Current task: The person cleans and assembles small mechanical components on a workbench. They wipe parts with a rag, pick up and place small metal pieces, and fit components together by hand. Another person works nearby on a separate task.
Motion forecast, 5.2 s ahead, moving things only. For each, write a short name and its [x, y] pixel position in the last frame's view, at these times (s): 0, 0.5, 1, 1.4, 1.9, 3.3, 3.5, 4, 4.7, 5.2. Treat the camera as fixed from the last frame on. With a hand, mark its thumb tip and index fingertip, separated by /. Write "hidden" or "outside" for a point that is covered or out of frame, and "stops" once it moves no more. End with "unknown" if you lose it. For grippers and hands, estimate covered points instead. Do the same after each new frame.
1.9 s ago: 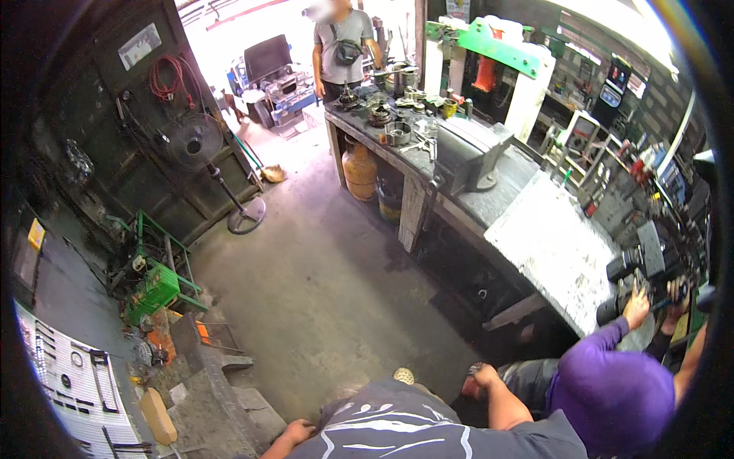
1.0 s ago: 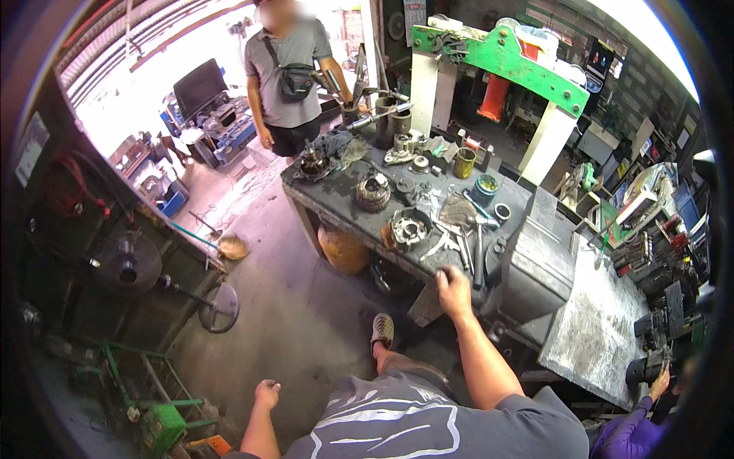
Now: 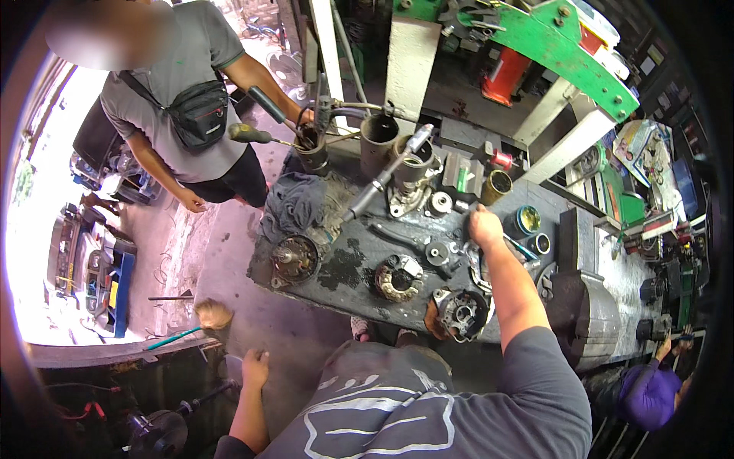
dark gray cloth rag: [294, 205] [295, 191] [150, 243] [346, 394] [433, 372] [429, 368] [435, 382] [472, 395] [491, 416] [520, 350]
small metal ring: [475, 207] [503, 279] hidden hidden hidden hidden hidden hidden hidden [548, 419]
left hand: [265, 353]/[260, 350] [317, 210]/[308, 199] [109, 266]/[112, 236] [381, 372]/[369, 359] [440, 357]/[430, 347] [448, 362]/[443, 361] [451, 378]/[447, 375] [489, 409]/[493, 396] [507, 420]/[508, 417] [562, 339]/[563, 326]
right hand: [470, 223]/[474, 224] [496, 279]/[499, 279] [485, 299]/[487, 292] [402, 349]/[402, 350] [445, 363]/[437, 361] [456, 374]/[464, 364] [471, 383]/[479, 373] [501, 420]/[509, 410] [514, 438]/[521, 429] [548, 421]/[542, 417]

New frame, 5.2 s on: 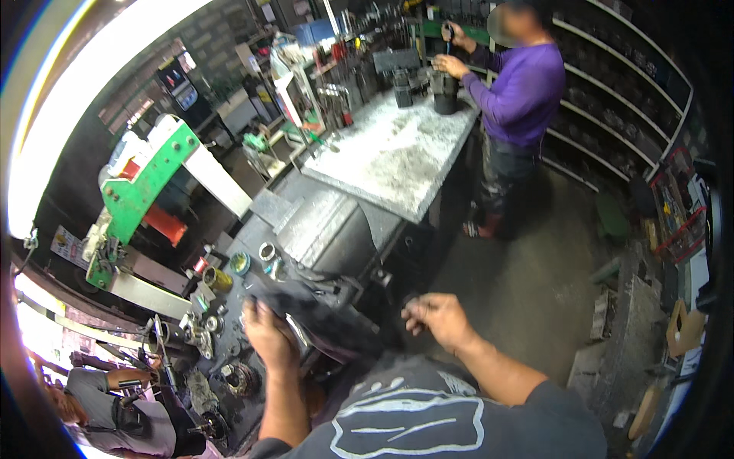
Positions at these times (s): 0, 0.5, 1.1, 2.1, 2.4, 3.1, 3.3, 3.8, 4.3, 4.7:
dark gray cloth rag: [315, 318] [272, 297] stops
small metal ring: [411, 303] [381, 269] [378, 231] [349, 202] [350, 202] [348, 206] stops
steel vise handle bar: hidden hidden hidden [388, 311] [387, 314] [339, 310] [384, 303] [364, 322] [409, 245] [347, 294]
left hand: [263, 301]/[264, 291] [362, 282]/[357, 266] [371, 231]/[370, 232] [397, 307]/[389, 309] [398, 297]/[396, 300] [364, 308]/[341, 316] [377, 323]/[384, 321] [357, 340]/[361, 324] [425, 259]/[402, 257] [382, 287]/[354, 292]
right hand: [410, 306]/[404, 311] [390, 278]/[390, 274] [382, 231]/[378, 235] [350, 201]/[346, 199] [352, 202]/[348, 199] [349, 205]/[345, 205] stops

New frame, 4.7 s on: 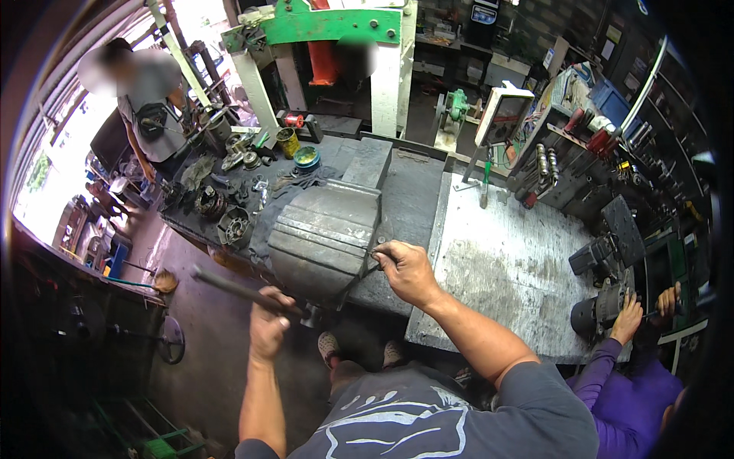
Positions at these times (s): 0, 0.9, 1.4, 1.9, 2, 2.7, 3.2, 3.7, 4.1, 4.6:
small metal ring: [374, 254] [437, 276] [405, 287] [378, 265] [377, 269] [378, 266] [377, 267] [381, 274] hidden hidden
steel vise handle bar: [247, 293] [372, 336] hidden hidden hidden hidden hidden hidden hidden hidden
left hand: [291, 321]/[283, 293] [386, 348]/[391, 339] [319, 275]/[317, 255] [336, 276]/[334, 272] [336, 279]/[334, 275] [339, 285]/[337, 282] [341, 284]/[340, 278] [337, 276]/[337, 271] [328, 284]/[328, 278] [332, 268]/[333, 260]
right hand: [375, 256]/[376, 251] [440, 274]/[435, 267] [405, 284]/[407, 278] [382, 259]/[382, 257] [382, 261]/[382, 260] [383, 260]/[383, 261] [383, 260]/[382, 262] [378, 280]/[387, 266] [370, 267]/[376, 263] [363, 256]/[370, 253]

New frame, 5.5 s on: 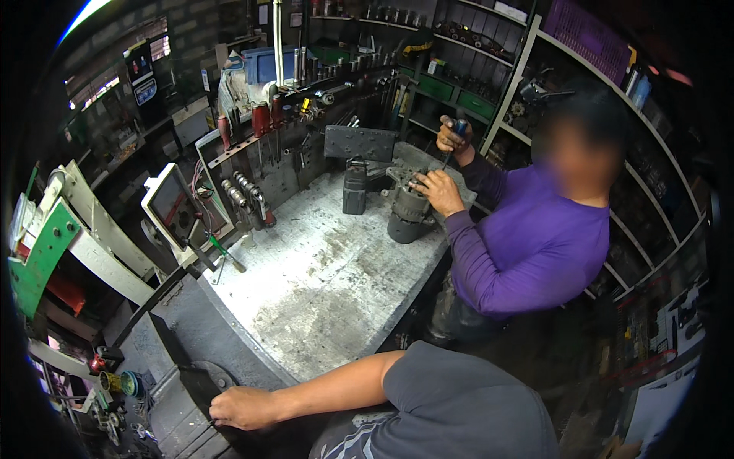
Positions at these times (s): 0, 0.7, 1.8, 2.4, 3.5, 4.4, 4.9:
dark gray cloth rag: [161, 421] [161, 421] [161, 421] [172, 405] [139, 396] stops
long slim metal hand tool: hidden hidden hidden hidden [184, 414] [132, 454] outside
left hand: outside [272, 454]/[293, 440] outside unknown
right hand: [221, 425]/[224, 417] [223, 391]/[229, 389] outside [192, 440]/[181, 429] [186, 427]/[186, 419] outside outside

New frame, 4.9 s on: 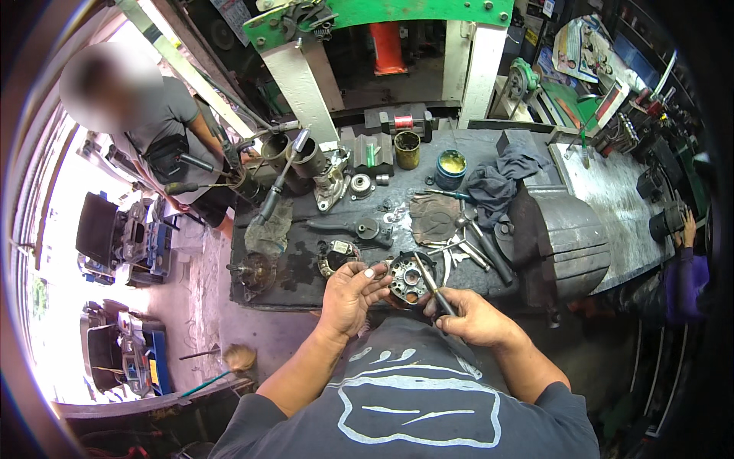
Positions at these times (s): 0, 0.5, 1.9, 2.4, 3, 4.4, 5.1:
small metal ring: [376, 273] [381, 279] [391, 279] [396, 278] [399, 277] [426, 311] [425, 308]
left hand: [368, 270]/[366, 267] [374, 278]/[371, 276] [390, 286]/[389, 281] [390, 283]/[387, 278] [397, 285]/[398, 278] [412, 331]/[421, 321] [420, 332]/[413, 324]
right hand: [437, 325]/[424, 313] [437, 327]/[420, 323] [447, 331]/[435, 324] [448, 330]/[439, 324] [443, 326]/[433, 327] [433, 304]/[425, 310] [423, 322]/[435, 320]

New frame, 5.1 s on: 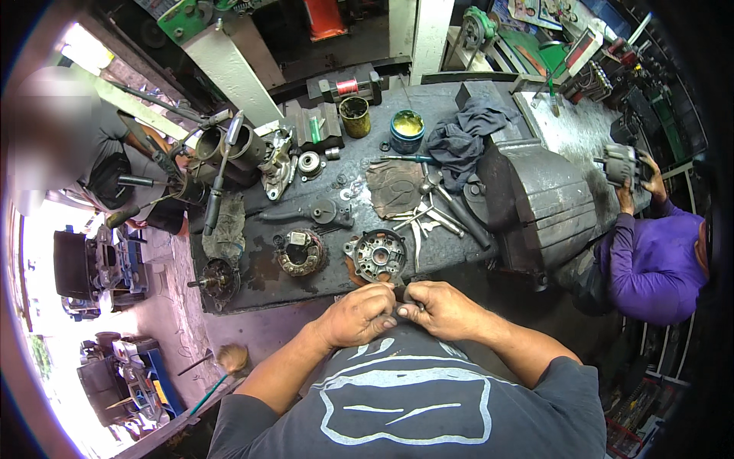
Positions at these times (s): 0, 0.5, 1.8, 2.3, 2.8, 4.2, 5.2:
small metal ring: [399, 295] [391, 281] [383, 278] [382, 273] [379, 270] [382, 274] [382, 259]
left hand: [398, 323]/[389, 315] [395, 301]/[384, 301] [383, 286]/[368, 290] [381, 278]/[369, 285] [378, 274]/[365, 281] [381, 281]/[368, 284] [379, 268]/[379, 272]
right hand: [400, 310]/[413, 305] [391, 288]/[401, 293] [385, 284]/[396, 289] [384, 277]/[394, 284] [382, 275]/[392, 282] [384, 278]/[395, 284] [384, 272]/[390, 274]

